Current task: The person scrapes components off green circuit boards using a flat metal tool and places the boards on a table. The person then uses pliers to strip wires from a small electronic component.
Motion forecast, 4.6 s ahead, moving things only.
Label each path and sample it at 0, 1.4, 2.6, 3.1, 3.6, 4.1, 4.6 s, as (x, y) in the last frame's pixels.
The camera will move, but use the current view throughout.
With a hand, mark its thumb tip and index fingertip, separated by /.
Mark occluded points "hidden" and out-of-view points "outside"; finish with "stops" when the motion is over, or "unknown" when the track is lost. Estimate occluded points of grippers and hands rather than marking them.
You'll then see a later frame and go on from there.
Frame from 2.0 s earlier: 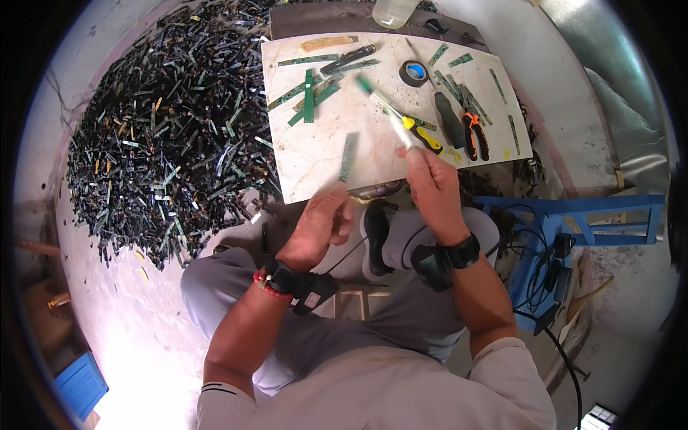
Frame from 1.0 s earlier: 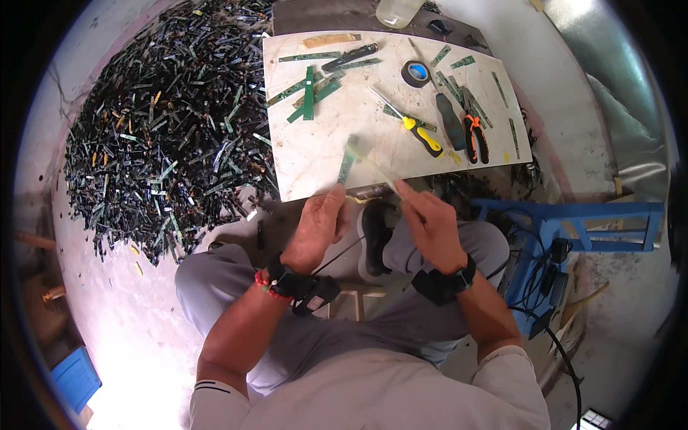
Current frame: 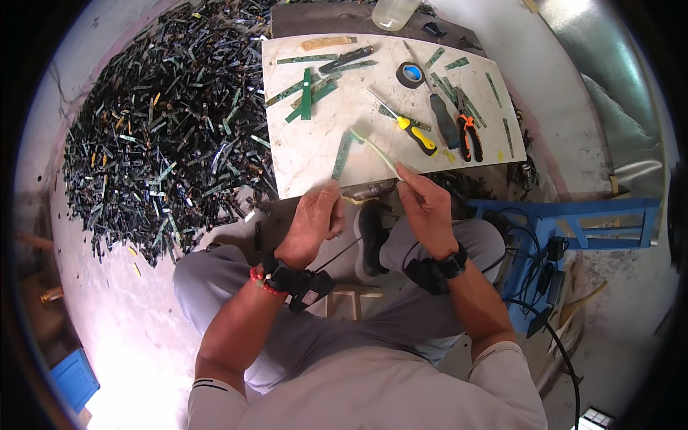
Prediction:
pale green toothbrush: (386, 160) (383, 175) (405, 150) (382, 171) (368, 187) (361, 199) (372, 183)
left hand: (336, 183)/(337, 213) (334, 185)/(333, 214) (330, 182)/(332, 211) (322, 178)/(327, 210) (324, 183)/(328, 209) (324, 185)/(328, 209) (316, 176)/(325, 208)
right hand: (402, 189)/(399, 169) (402, 197)/(396, 179) (418, 185)/(414, 168) (403, 195)/(399, 178) (392, 212)/(386, 195) (385, 220)/(381, 201) (387, 208)/(385, 191)

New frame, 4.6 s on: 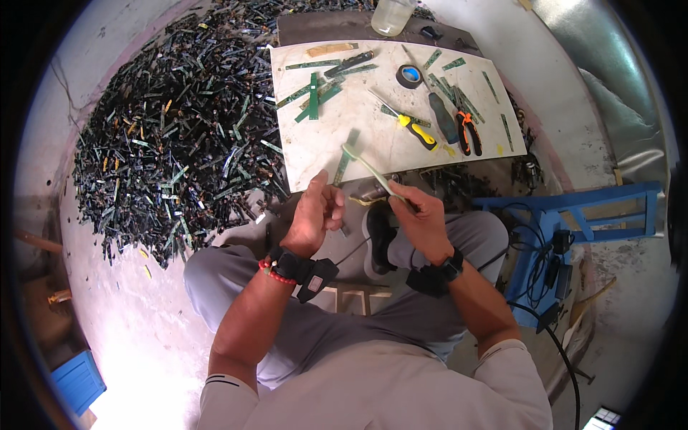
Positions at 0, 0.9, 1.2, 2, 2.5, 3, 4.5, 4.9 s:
pale green toothbrush: (378, 177) (369, 187) (371, 177) (364, 187) (380, 167) (374, 176) (367, 138) (370, 133)
green circuit board strip: (346, 156) (344, 155) (340, 155) (338, 156) (347, 157) (345, 163) (361, 168) (352, 156)
left hand: (325, 172)/(334, 201) (337, 177)/(344, 208) (335, 176)/(341, 206) (334, 180)/(339, 209) (338, 183)/(340, 215) (338, 186)/(337, 218) (364, 198)/(347, 214) (341, 179)/(344, 206)
right hand: (393, 201)/(390, 185) (391, 205)/(388, 187) (389, 197)/(386, 183) (386, 203)/(381, 189) (393, 191)/(392, 176) (389, 201)/(386, 184) (363, 166)/(363, 173) (372, 156)/(364, 168)

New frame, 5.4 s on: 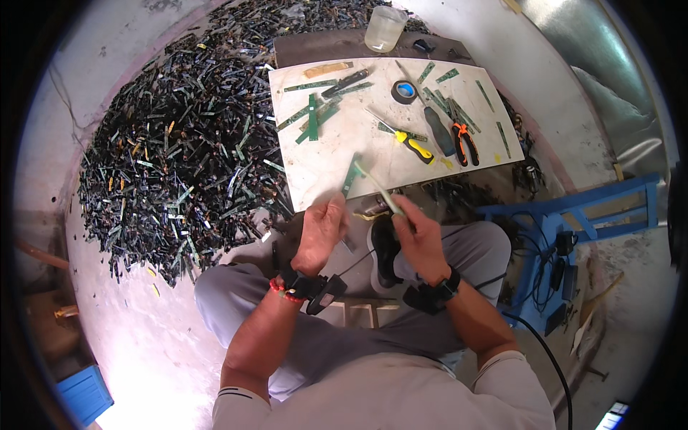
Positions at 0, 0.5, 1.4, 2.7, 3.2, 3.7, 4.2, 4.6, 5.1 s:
pale green toothbrush: (387, 197) (379, 191) (380, 194) (370, 215) (368, 210) (371, 208) (375, 200) (392, 162) (382, 195)
green circuit board strip: (350, 176) (346, 176) (349, 176) (348, 176) (345, 173) (346, 169) (348, 163) (357, 159) (356, 161)
left hand: (340, 198)/(344, 222) (338, 196)/(343, 222) (338, 196)/(341, 222) (332, 193)/(340, 217) (323, 188)/(337, 218) (322, 188)/(338, 220) (326, 189)/(339, 223) (327, 193)/(334, 223) (339, 190)/(342, 222)
right hand: (398, 220)/(397, 201) (393, 213)/(388, 194) (393, 216)/(390, 198) (387, 235)/(384, 215) (383, 236)/(381, 217) (386, 235)/(384, 217) (391, 223)/(388, 205) (401, 191)/(401, 176) (393, 217)/(392, 200)

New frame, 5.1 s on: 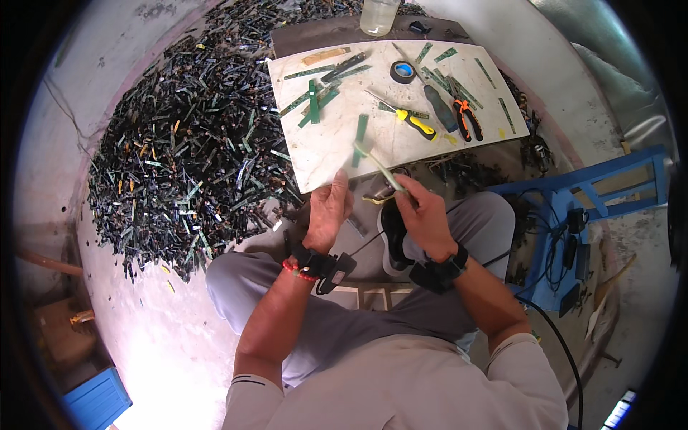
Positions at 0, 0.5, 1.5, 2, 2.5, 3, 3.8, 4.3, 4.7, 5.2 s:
pale green toothbrush: (387, 173) (382, 183) (382, 177) (390, 184) (345, 145) (361, 143) (366, 141) (381, 192) (394, 167) (381, 182)
green circuit board strip: (359, 141) (353, 146) (353, 149) (357, 149) (355, 157) (362, 160) (353, 160) (339, 154) (332, 150) (340, 159)
left hand: (343, 170)/(349, 202) (347, 167)/(353, 194) (348, 169)/(353, 201) (349, 172)/(351, 200) (346, 171)/(349, 199) (335, 170)/(348, 204) (346, 176)/(350, 202) (335, 178)/(336, 197) (333, 170)/(329, 196) (334, 179)/(339, 186)
right hand: (398, 195)/(397, 178) (395, 208)/(393, 191) (397, 193)/(394, 178) (399, 204)/(399, 186) (369, 154)/(362, 140) (375, 167)/(383, 167) (379, 164)/(378, 176) (390, 212)/(390, 197) (397, 190)/(395, 177) (397, 200)/(391, 184)

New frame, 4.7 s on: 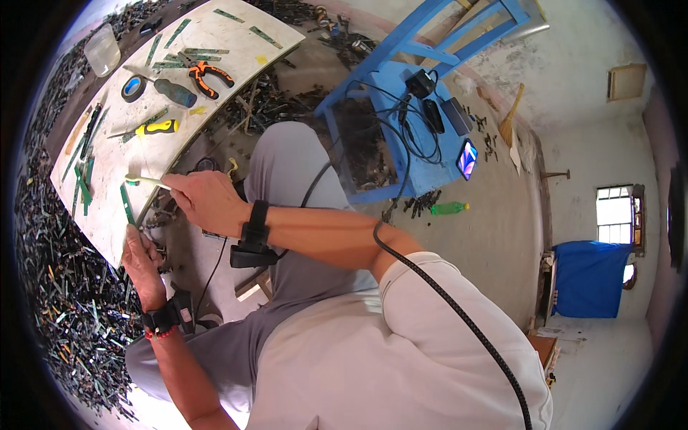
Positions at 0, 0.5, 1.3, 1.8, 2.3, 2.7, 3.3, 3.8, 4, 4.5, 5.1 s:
pale green toothbrush: (161, 184) (160, 207) (142, 165) (155, 200) (163, 191) (138, 172) (118, 176) (160, 206) (153, 189) (151, 192) (140, 186)
green circuit board strip: (127, 204) (136, 207) (134, 206) (139, 208) (142, 205) (145, 204) (140, 206) (127, 211) stops
left hand: (127, 227)/(143, 248) (136, 232)/(148, 231) (139, 226)/(155, 245) (143, 225)/(161, 243) (142, 227)/(159, 239) (151, 227)/(159, 246) (152, 229)/(166, 250) (138, 227)/(156, 248) stops
right hand: (178, 200)/(170, 191) (182, 210)/(169, 201) (160, 177)/(160, 167) (171, 203)/(177, 203) (173, 190)/(184, 188) (143, 195)/(164, 193) (137, 201)/(142, 207) (177, 210)/(180, 206) (170, 193)/(173, 187) (162, 191)/(175, 192) (156, 191)/(173, 192)

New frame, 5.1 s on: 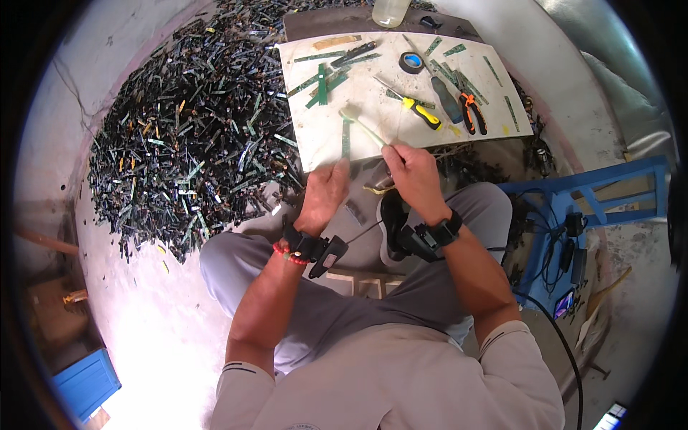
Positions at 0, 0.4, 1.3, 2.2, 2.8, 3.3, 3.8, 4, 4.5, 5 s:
pale green toothbrush: (374, 137) (375, 139) (380, 139) (364, 117) (359, 120) (375, 77) (380, 161) (391, 155) (372, 169) (393, 149)
green circuit board strip: (346, 140) (344, 140) (344, 142) (347, 130) (370, 148) (353, 144) (348, 145) (350, 145) (343, 146) (343, 145)
left hand: (346, 159)/(344, 188) (343, 158)/(343, 186) (345, 160)/(344, 186) (352, 161)/(357, 194) (348, 157)/(350, 191) (333, 157)/(344, 186) (332, 157)/(339, 185) (331, 159)/(337, 186) stops
right hand: (388, 153)/(394, 166) (388, 153)/(394, 165) (391, 160)/(393, 174) (374, 147)/(375, 154) (381, 136)/(383, 138) (383, 98)/(385, 100) (396, 184)/(395, 170) (402, 178)/(403, 164) (398, 179)/(397, 165) (406, 169)/(405, 158)

